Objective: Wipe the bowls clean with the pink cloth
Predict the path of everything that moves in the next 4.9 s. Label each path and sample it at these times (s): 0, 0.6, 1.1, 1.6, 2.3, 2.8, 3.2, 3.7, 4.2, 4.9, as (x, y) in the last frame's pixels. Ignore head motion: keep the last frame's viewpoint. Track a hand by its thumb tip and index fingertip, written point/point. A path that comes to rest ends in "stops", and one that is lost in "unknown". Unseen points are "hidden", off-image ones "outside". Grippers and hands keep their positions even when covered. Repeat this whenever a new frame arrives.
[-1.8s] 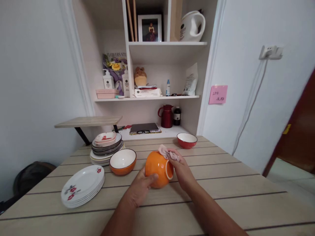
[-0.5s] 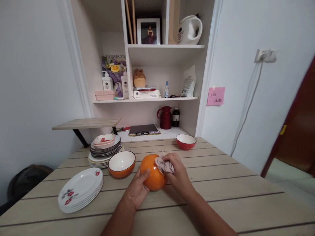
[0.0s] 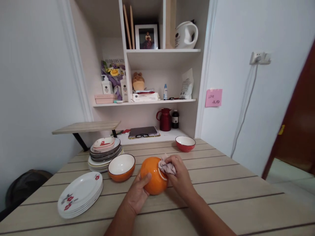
orange bowl with white interior: (154, 176) (154, 175) (160, 179) (160, 179) (161, 178) (159, 177) (156, 176) (165, 174) (163, 179) (164, 175)
pink cloth: (167, 167) (170, 164) (165, 166) (154, 176) (164, 163) (167, 163) (162, 165) (170, 159) (162, 164) (166, 160)
left hand: (152, 173)/(153, 163) (152, 174)/(152, 163) (170, 191)/(167, 181) unknown
right hand: (168, 172)/(165, 167) (170, 166)/(167, 159) (165, 169)/(159, 166) (154, 187)/(146, 183) (163, 167)/(158, 163) (165, 167)/(161, 165) (162, 176)/(155, 167) (168, 163)/(165, 158) (164, 172)/(159, 168) (167, 166)/(163, 158)

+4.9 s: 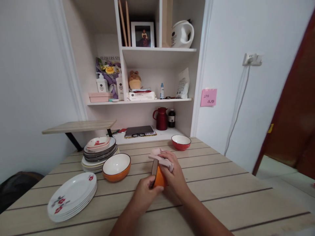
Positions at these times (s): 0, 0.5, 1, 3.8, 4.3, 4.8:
orange bowl with white interior: (159, 174) (158, 173) (155, 175) (158, 167) (155, 164) (155, 164)
pink cloth: (161, 159) (164, 159) (155, 165) (179, 156) (169, 160) (166, 170)
left hand: (165, 190)/(163, 186) (162, 192)/(163, 194) (162, 183)/(160, 177) (165, 184)/(160, 172) (159, 172)/(153, 161) (157, 167)/(154, 173)
right hand: (162, 165)/(158, 157) (164, 163)/(161, 158) (157, 173)/(152, 167) (184, 150)/(178, 148) (172, 159)/(164, 156) (175, 154)/(168, 153)

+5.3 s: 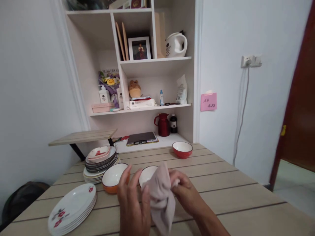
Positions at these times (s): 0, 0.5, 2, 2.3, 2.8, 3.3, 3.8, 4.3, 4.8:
orange bowl with white interior: (149, 178) (149, 178) (149, 178) (149, 178) (149, 178) (158, 183) (155, 183) (147, 179) (148, 184)
pink cloth: (162, 195) (156, 193) (160, 201) (160, 198) (150, 185) (161, 180) (159, 184) (152, 183) (158, 186)
right hand: (168, 181)/(168, 183) (165, 181)/(169, 182) (163, 177)/(164, 179) (158, 181)/(159, 180) (174, 164)/(174, 164) (163, 171)/(168, 164) (164, 171)/(165, 168) (154, 183)/(157, 167) (157, 179)/(157, 167)

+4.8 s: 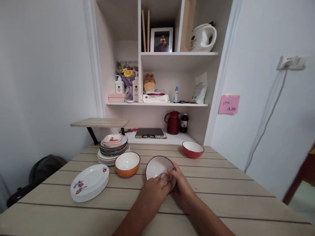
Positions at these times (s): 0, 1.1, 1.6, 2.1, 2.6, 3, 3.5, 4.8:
orange bowl with white interior: (160, 172) (162, 171) (155, 167) (166, 170) (162, 167) (169, 169) (165, 169) (155, 164)
pink cloth: (165, 177) (165, 173) (159, 171) (164, 167) (164, 169) (165, 168) (164, 168) (160, 168)
left hand: (167, 189)/(171, 182) (164, 185)/(169, 182) (164, 181)/(165, 178) (164, 181)/(167, 179) (165, 182)/(169, 178) (165, 182)/(169, 179) (164, 183)/(169, 179) (161, 181)/(165, 175)
right hand: (167, 170)/(166, 160) (170, 169)/(168, 155) (163, 175)/(166, 156) (174, 168)/(173, 153) (168, 172)/(171, 153) (175, 168)/(173, 154) (171, 169)/(176, 151) (162, 182)/(165, 156)

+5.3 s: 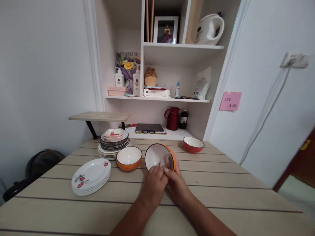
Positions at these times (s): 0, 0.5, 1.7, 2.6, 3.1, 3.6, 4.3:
orange bowl with white interior: (160, 160) (161, 163) (165, 166) (167, 164) (167, 162) (168, 162) (169, 164)
pink cloth: (165, 163) (167, 163) (164, 166) (168, 168) (169, 167) (172, 170) (169, 168)
left hand: (166, 176)/(171, 172) (169, 176)/(172, 176) (158, 176)/(167, 170) (167, 178)/(170, 176) (169, 179)/(176, 173) (170, 180)/(178, 175) (168, 178)/(172, 176)

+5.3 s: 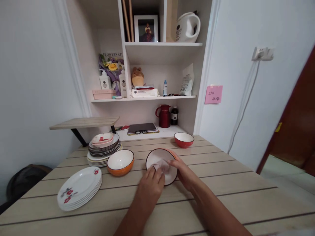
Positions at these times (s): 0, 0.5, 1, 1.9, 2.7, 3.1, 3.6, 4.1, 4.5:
orange bowl with white interior: (161, 166) (153, 163) (159, 165) (154, 159) (158, 164) (158, 165) (161, 166) (156, 160) (155, 162)
right hand: (167, 162)/(164, 149) (159, 166)/(159, 152) (166, 163)/(165, 147) (159, 166)/(164, 146) (166, 164)/(168, 144) (165, 162)/(167, 146) (167, 160)/(166, 148) (161, 168)/(162, 147) (160, 166)/(160, 153)

